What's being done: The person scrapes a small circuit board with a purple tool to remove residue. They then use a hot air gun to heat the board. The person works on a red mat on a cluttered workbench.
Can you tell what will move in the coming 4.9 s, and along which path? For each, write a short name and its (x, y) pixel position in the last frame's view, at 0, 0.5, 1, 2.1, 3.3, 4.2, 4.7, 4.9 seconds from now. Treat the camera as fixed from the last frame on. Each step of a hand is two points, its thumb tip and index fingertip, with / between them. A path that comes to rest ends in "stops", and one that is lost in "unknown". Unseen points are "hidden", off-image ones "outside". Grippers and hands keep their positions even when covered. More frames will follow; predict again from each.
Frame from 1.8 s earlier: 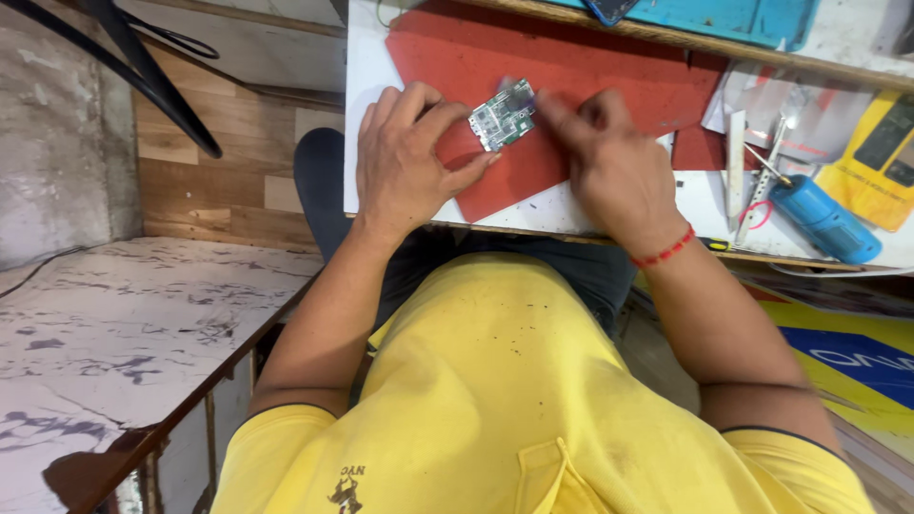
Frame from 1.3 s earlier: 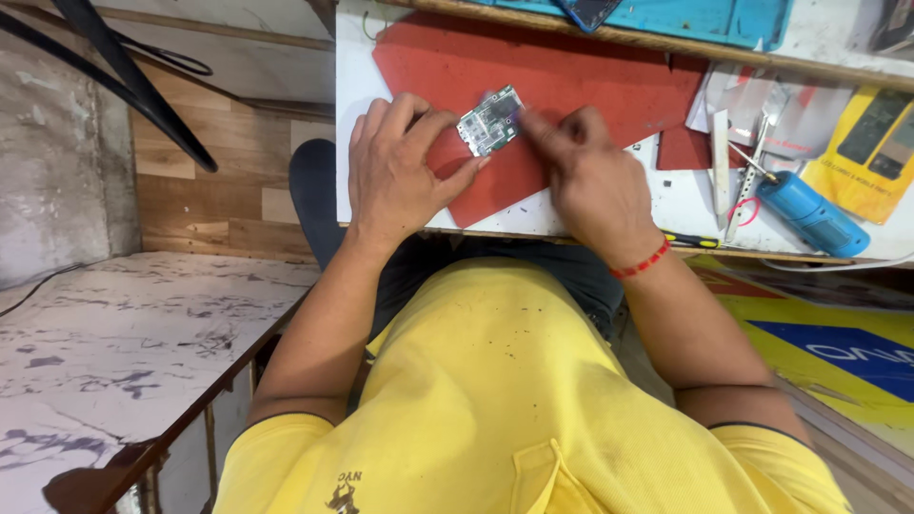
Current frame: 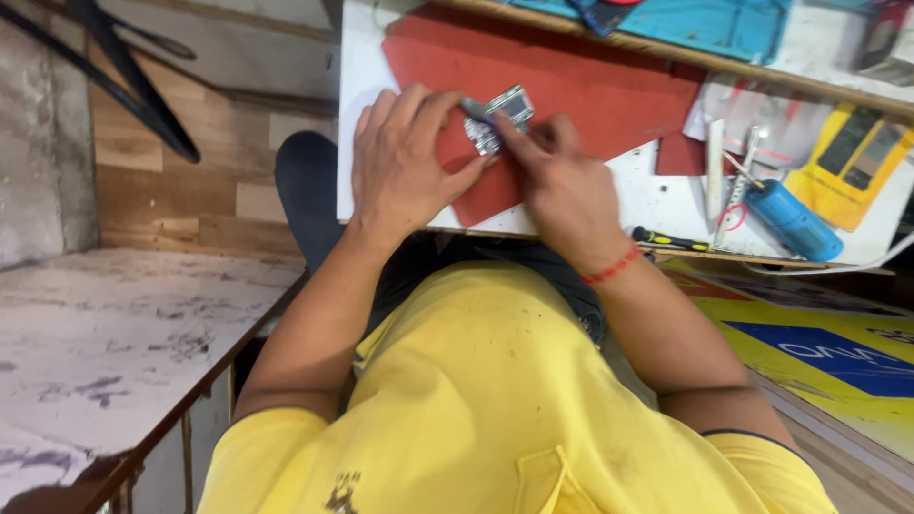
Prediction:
purple toothbrush: (496, 126) (527, 106) (520, 117) (523, 116) (521, 111) (531, 115) (532, 96) (523, 100)
left hand: (483, 164)/(458, 99) (484, 162)/(463, 115) (487, 166)/(465, 119) (484, 164)/(462, 116) stops
right hand: (535, 170)/(503, 124) (562, 172)/(521, 115) (561, 173)/(523, 113) (566, 159)/(533, 101) (565, 166)/(526, 110) (567, 168)/(528, 110) (561, 152)/(530, 99) (565, 149)/(532, 96)

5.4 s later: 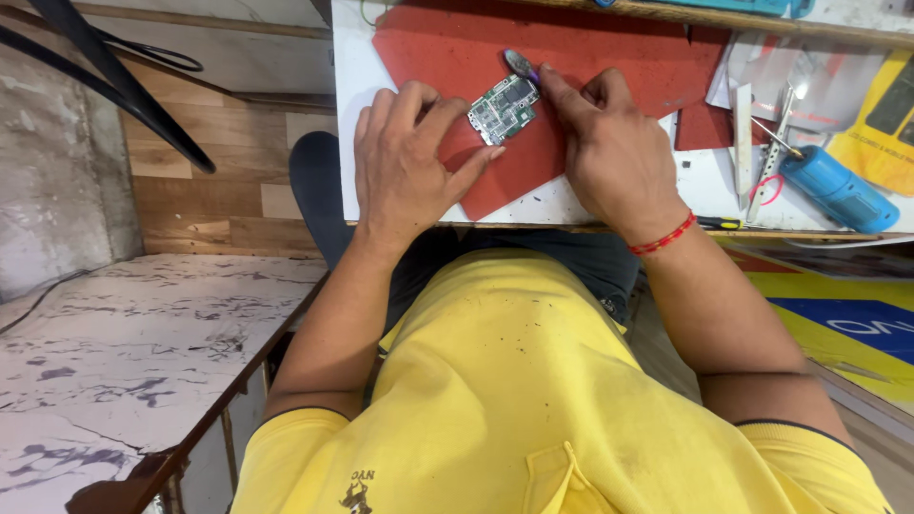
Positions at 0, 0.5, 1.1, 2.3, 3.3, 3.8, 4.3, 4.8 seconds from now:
purple toothbrush: (538, 80) (539, 92) (502, 136) (492, 126) (521, 90) (470, 155) (517, 165) (475, 122)
left hand: (499, 156)/(467, 106) (497, 156)/(466, 105) (492, 155)/(462, 109) (493, 152)/(457, 87) (493, 147)/(465, 101) (478, 155)/(491, 150) (482, 200)/(500, 169) (445, 167)/(470, 122)
right hand: (572, 136)/(536, 85) (578, 152)/(535, 103) (570, 153)/(520, 113) (552, 168)/(506, 115) (568, 157)/(528, 102) (499, 200)/(505, 134) (556, 160)/(519, 132) (524, 110)/(514, 63)

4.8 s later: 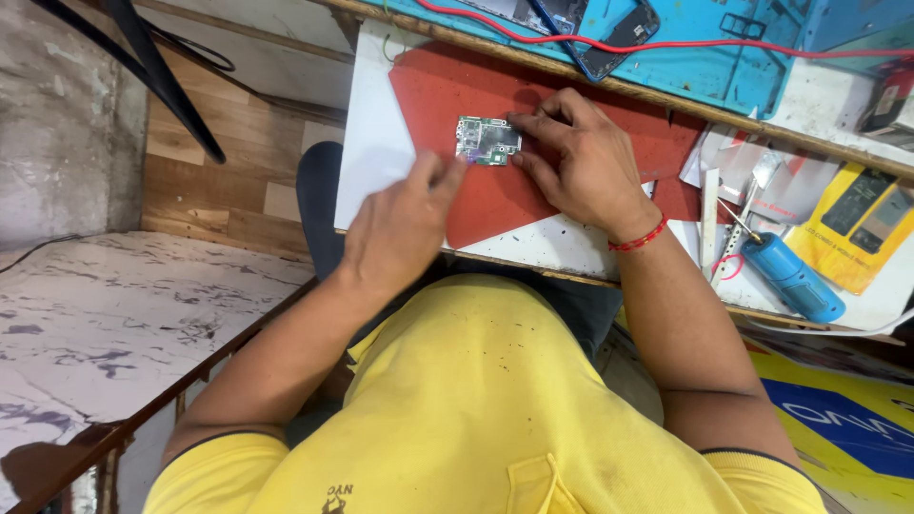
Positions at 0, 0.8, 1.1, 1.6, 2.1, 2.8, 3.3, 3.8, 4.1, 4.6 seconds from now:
purple toothbrush: (466, 160) (453, 153) (452, 140) (450, 152) (461, 173) (447, 155) (438, 138) (447, 145) (467, 174) (454, 159)
left hand: (432, 195)/(461, 158) (417, 184)/(441, 152) (418, 175)/(443, 140) (415, 180)/(444, 147) (426, 200)/(456, 172) (409, 186)/(439, 152) (413, 173)/(433, 139) (417, 181)/(443, 145) (428, 203)/(461, 174) (412, 189)/(448, 157)

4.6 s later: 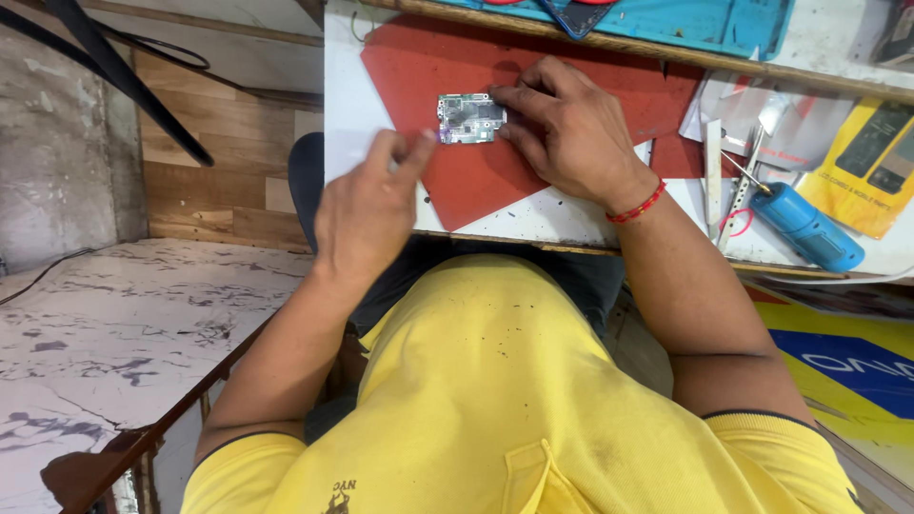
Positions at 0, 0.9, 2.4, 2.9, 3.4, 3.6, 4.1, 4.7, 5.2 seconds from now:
small green circuit board: (471, 119) (468, 118) (458, 126) (458, 126) (474, 134) (471, 132) (470, 128) (475, 137) (477, 136)
purple toothbrush: (440, 137) (448, 151) (414, 165) (540, 150) (516, 153) (509, 146) (488, 164) (514, 119) (497, 131)
left hand: (400, 173)/(433, 135) (408, 186)/(442, 153) (411, 163)/(435, 149) (453, 163)/(423, 84) (486, 174)/(447, 135) (485, 169)/(445, 130) (472, 169)/(442, 130) (481, 173)/(447, 144) (481, 175)/(445, 145)
right hand: (506, 131)/(497, 95) (506, 131)/(498, 91) (491, 144)/(490, 89) (540, 174)/(526, 127) (555, 188)/(517, 144) (546, 190)/(515, 154) (541, 195)/(507, 146) (556, 189)/(513, 132) (522, 185)/(480, 123)

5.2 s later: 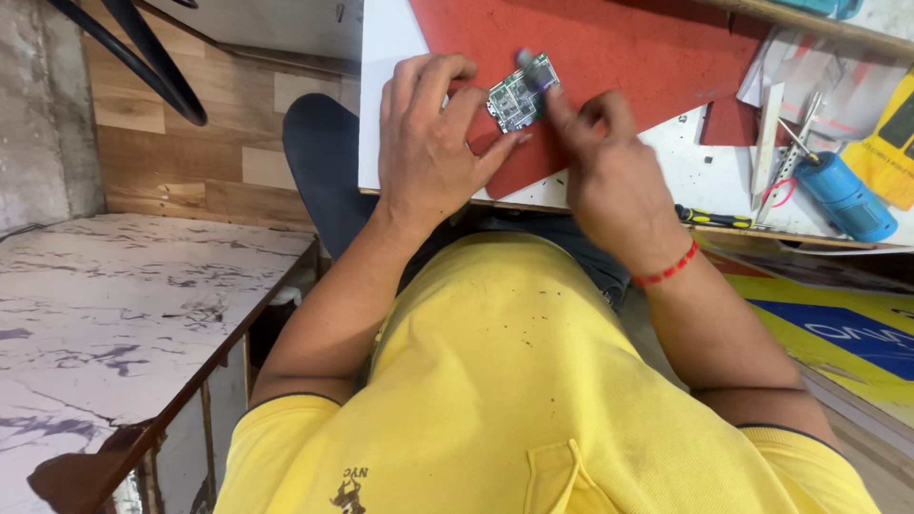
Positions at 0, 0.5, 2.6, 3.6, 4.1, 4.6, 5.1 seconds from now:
small green circuit board: (523, 94) (519, 109) (520, 118) (515, 114) (514, 97) (514, 95) (515, 102)
purple toothbrush: (547, 89) (519, 108) (539, 122) (532, 97) (549, 59) (533, 79) (520, 106)
left hand: (517, 140)/(482, 105) (517, 150)/(485, 113) (512, 141)/(489, 97) (511, 147)/(480, 89) (490, 141)/(466, 80) (491, 135)/(467, 72) (493, 141)/(462, 101)
right hand: (568, 150)/(530, 79) (563, 161)/(528, 104) (583, 167)/(552, 123) (576, 112)/(515, 102) (574, 96)/(521, 77) (583, 107)/(524, 89) (577, 121)/(522, 100)

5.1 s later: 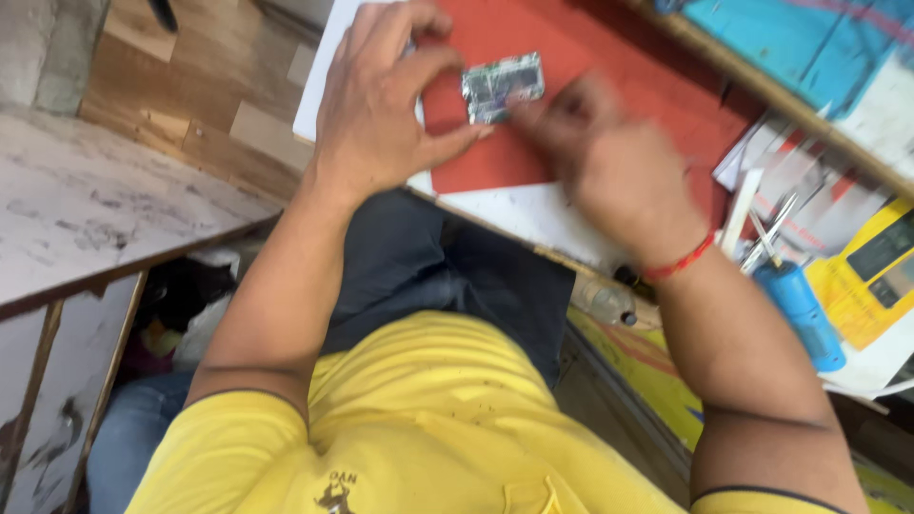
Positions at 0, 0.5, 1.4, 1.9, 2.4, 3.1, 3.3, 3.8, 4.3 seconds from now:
small green circuit board: (503, 89) (499, 84) (501, 82) (496, 71) (501, 67) (498, 74) stops
purple toothbrush: (510, 100) (530, 67) (531, 69) (532, 58) (539, 60) (547, 79) (511, 96) stops
left hand: (473, 131)/(449, 74) (472, 134)/(440, 71) (481, 131)/(441, 73) (483, 119)/(441, 64) (488, 118)/(453, 55) (480, 120)/(448, 70) (480, 115)/(450, 60) (479, 121)/(452, 67) (486, 124)/(447, 77)
right hand: (566, 134)/(513, 92) (576, 136)/(524, 83) (582, 126)/(535, 73) (586, 132)/(534, 77) (587, 131)/(531, 81) (596, 138)/(552, 77) (591, 123)/(538, 68) (583, 125)/(533, 73) (588, 131)/(535, 75)

